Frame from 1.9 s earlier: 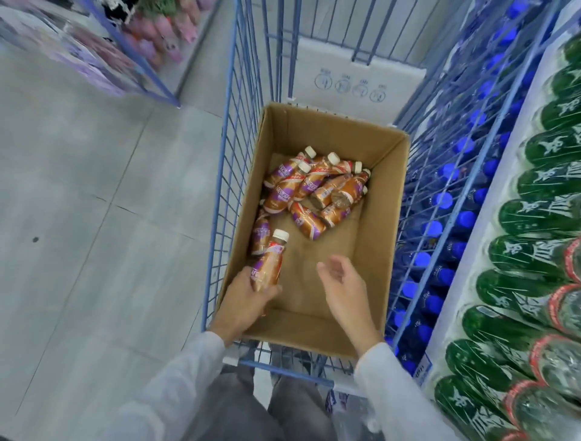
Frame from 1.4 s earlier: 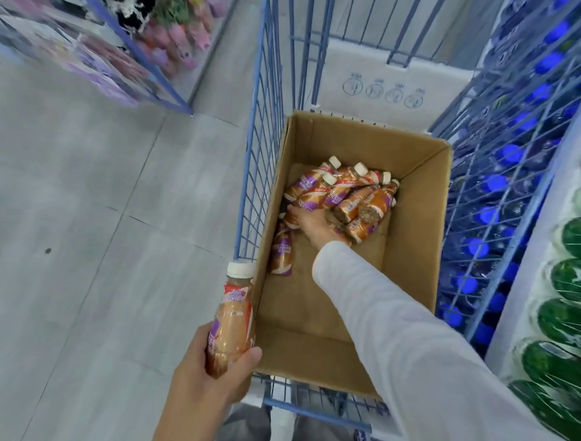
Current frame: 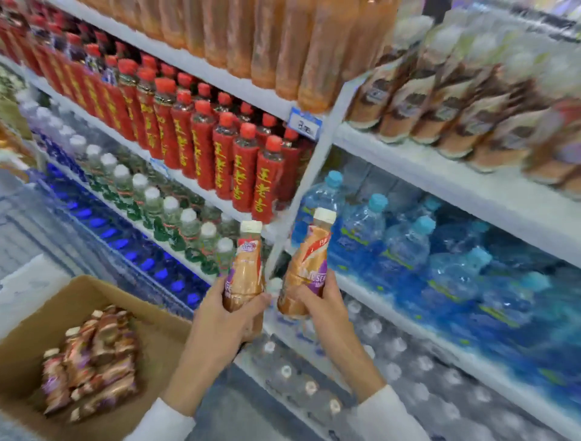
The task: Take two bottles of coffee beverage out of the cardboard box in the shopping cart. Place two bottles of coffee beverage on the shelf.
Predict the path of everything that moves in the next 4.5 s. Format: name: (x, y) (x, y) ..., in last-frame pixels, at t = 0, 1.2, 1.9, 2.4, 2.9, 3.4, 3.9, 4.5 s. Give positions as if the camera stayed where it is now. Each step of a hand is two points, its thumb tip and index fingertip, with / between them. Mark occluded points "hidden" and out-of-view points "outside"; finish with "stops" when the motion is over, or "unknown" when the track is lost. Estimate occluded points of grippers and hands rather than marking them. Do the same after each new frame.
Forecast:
Nescafe coffee bottle with purple label: (245, 280) outside outside outside outside outside outside outside
Nescafe coffee bottle with purple label: (306, 266) outside outside outside outside outside outside outside
left hand: (267, 293)/(252, 283) outside outside outside outside outside (571, 196)/(562, 163) (574, 191)/(569, 158)
right hand: (289, 289)/(299, 267) outside outside outside outside outside outside outside

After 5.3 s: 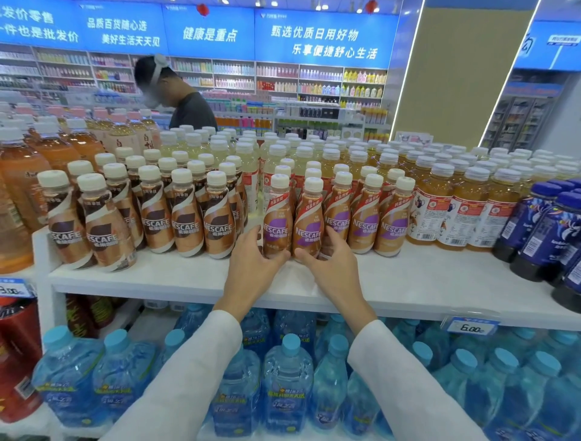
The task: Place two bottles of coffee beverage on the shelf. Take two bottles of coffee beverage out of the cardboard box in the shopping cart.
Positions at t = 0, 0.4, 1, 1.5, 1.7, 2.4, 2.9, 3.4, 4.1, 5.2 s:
left hand: (289, 250)/(266, 224) (249, 335)/(236, 313) outside outside outside outside outside outside outside outside
right hand: (299, 249)/(317, 229) (294, 342)/(299, 311) outside outside outside outside outside outside outside outside

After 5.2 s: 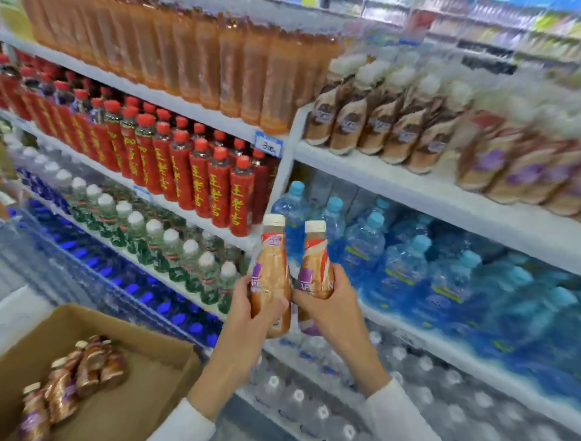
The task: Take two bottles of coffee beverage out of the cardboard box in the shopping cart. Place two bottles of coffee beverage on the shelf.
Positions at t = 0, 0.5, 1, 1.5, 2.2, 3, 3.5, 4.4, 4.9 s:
Nescafe coffee bottle with purple label: (271, 277) (552, 268) outside outside outside outside outside outside outside
Nescafe coffee bottle with purple label: (314, 277) outside outside outside outside outside outside outside outside
left hand: (288, 299)/(278, 279) (537, 302)/(522, 270) outside outside/(578, 189) outside/(561, 198) outside/(564, 203) (573, 211)/(545, 188) (571, 206)/(546, 191) (571, 207)/(545, 190)
right hand: (297, 292)/(317, 275) (548, 299)/outside outside outside outside outside (575, 218)/outside (570, 214)/outside (573, 213)/outside

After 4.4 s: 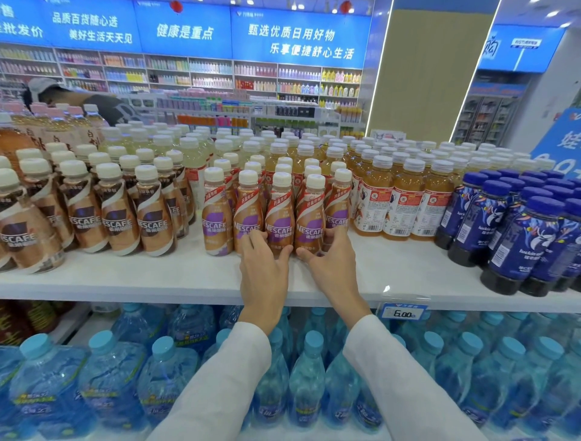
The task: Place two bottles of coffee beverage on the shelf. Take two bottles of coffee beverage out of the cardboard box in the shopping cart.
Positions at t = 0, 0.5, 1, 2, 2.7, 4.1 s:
left hand: (290, 244)/(267, 236) (291, 244)/(267, 236) (269, 295)/(252, 281) outside unknown
right hand: (297, 248)/(320, 232) (297, 248)/(320, 231) (308, 302)/(312, 279) outside outside outside

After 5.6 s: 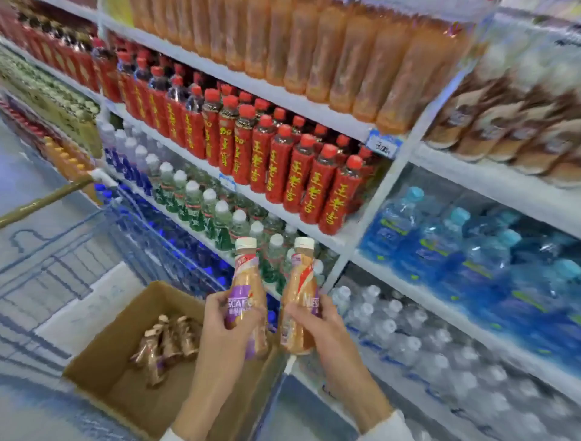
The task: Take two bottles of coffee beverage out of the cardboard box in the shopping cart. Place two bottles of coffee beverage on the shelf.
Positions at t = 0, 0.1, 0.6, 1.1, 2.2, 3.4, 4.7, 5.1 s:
Nescafe coffee bottle with purple label: (246, 298) (311, 292) outside outside outside outside outside outside
Nescafe coffee bottle with purple label: (299, 296) (368, 304) outside outside outside outside outside outside
left hand: (268, 310)/(251, 297) (319, 307)/(305, 292) outside outside outside outside outside outside
right hand: (292, 312)/(301, 289) (342, 320)/(353, 295) outside outside outside outside outside outside

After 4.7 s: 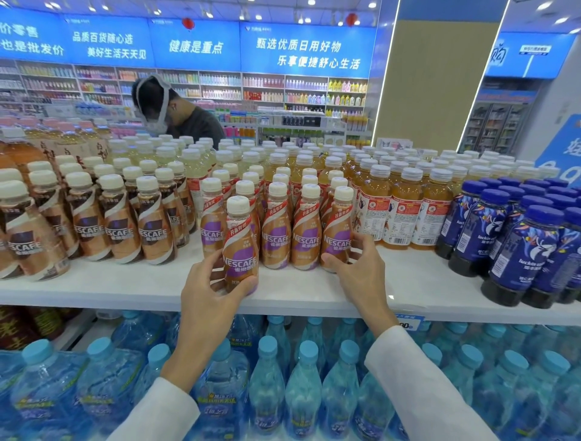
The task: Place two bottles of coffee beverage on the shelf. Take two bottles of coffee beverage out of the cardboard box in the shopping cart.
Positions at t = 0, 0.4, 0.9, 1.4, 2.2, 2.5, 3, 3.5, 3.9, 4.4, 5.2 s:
Nescafe coffee bottle with purple label: (240, 246) (235, 246) (200, 237) (201, 236) (203, 241) hidden hidden hidden hidden hidden hidden
left hand: (254, 276)/(223, 247) (250, 276)/(221, 246) (220, 264)/(194, 239) (222, 264)/(195, 240) outside outside unknown
right hand: (322, 252)/(348, 233) (323, 253)/(348, 232) (324, 252)/(348, 231) (321, 253)/(347, 231) outside/(200, 413) outside outside outside outside outside outside

